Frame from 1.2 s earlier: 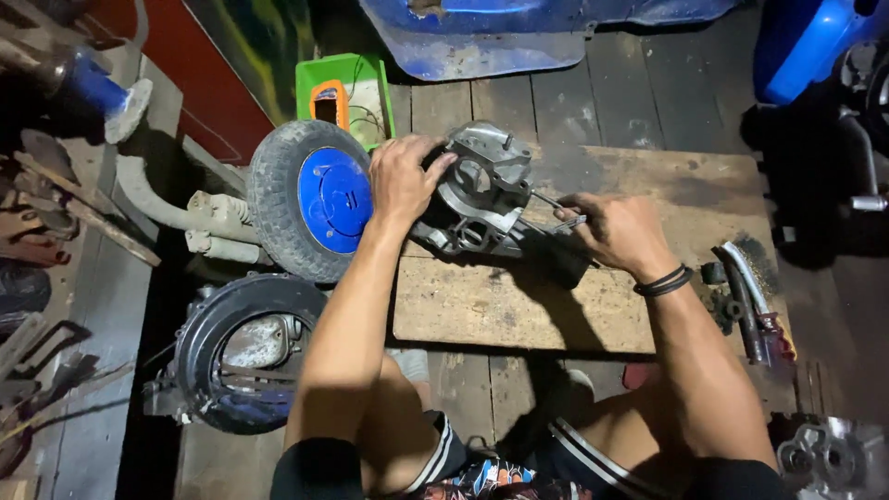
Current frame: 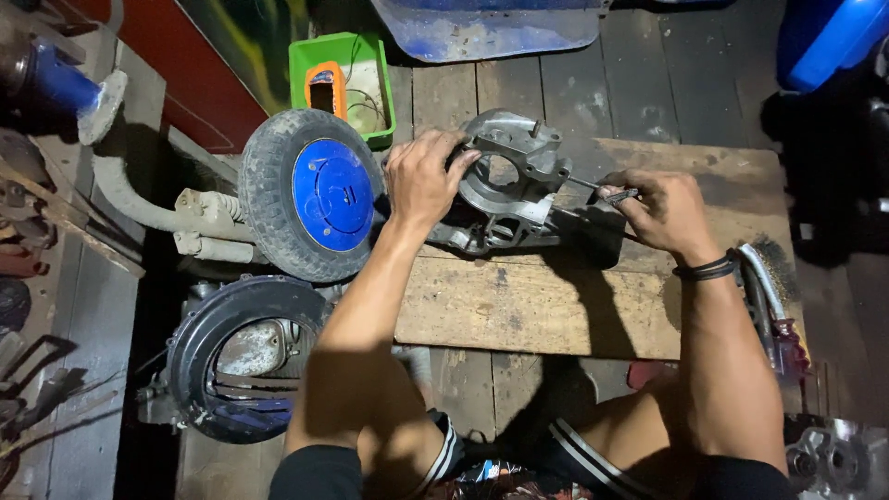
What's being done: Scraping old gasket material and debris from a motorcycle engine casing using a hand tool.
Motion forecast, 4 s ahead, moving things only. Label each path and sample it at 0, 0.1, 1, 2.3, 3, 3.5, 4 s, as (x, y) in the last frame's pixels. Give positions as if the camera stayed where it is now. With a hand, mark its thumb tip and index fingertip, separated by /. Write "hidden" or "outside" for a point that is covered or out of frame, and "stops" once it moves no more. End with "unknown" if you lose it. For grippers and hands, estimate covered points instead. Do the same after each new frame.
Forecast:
left hand: (474, 154)/(463, 139) (474, 155)/(465, 140) (472, 158)/(461, 147) (471, 159)/(463, 147) (473, 163)/(455, 143) (478, 178)/(451, 142) (469, 177)/(449, 165)
right hand: (621, 194)/(617, 188) (620, 194)/(617, 189) (619, 198)/(622, 195) (612, 199)/(621, 188) (619, 204)/(645, 213) (618, 215)/(643, 224) (618, 213)/(638, 219)

